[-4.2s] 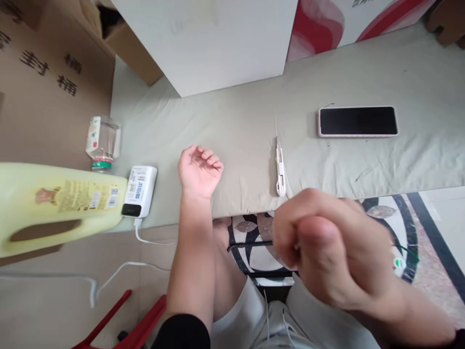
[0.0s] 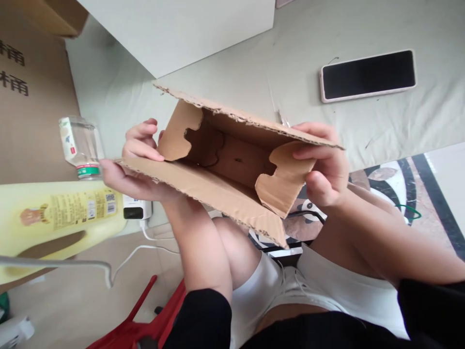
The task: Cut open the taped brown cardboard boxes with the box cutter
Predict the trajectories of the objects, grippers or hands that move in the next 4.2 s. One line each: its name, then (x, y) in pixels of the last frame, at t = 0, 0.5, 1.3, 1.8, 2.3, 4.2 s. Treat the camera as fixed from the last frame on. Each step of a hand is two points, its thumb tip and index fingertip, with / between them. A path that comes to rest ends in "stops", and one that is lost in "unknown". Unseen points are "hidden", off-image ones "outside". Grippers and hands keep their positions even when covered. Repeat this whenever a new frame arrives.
taped brown cardboard box: (229, 165) (234, 159) (240, 156) (213, 160) (215, 73) (209, 131)
left hand: (69, 167)/(159, 173) (157, 133)/(159, 129) (174, 143)/(182, 122) unknown

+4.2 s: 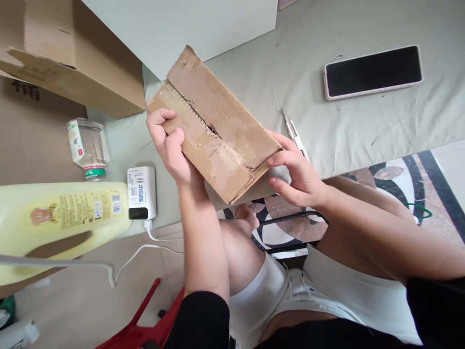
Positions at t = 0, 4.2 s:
white box cutter: (296, 136) (346, 183)
right hand: (271, 189)/(262, 167) (301, 172)/(295, 148)

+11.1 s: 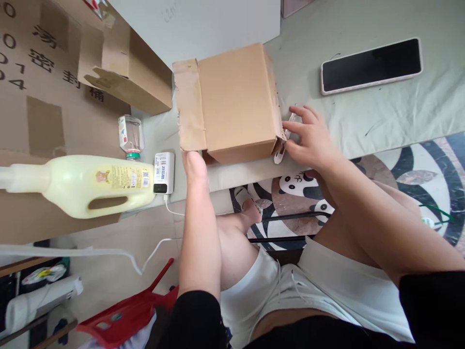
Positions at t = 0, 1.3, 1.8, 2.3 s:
taped brown cardboard box: (229, 105) (251, 114) (231, 125) (233, 136)
right hand: (286, 141)/(276, 129) (327, 96)/(318, 115) (322, 93)/(317, 109) (298, 111)/(305, 116)

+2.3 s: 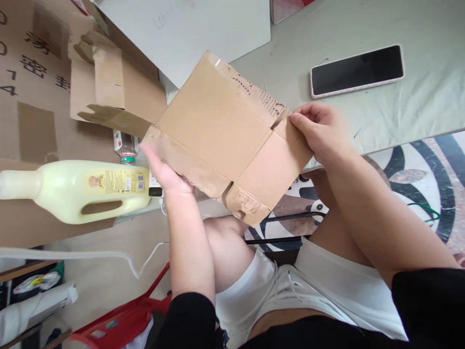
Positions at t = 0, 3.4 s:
taped brown cardboard box: (120, 85) (91, 140)
left hand: (150, 139)/(171, 132) (158, 145)/(153, 146)
right hand: (289, 116)/(295, 120) (120, 131)/(121, 130)

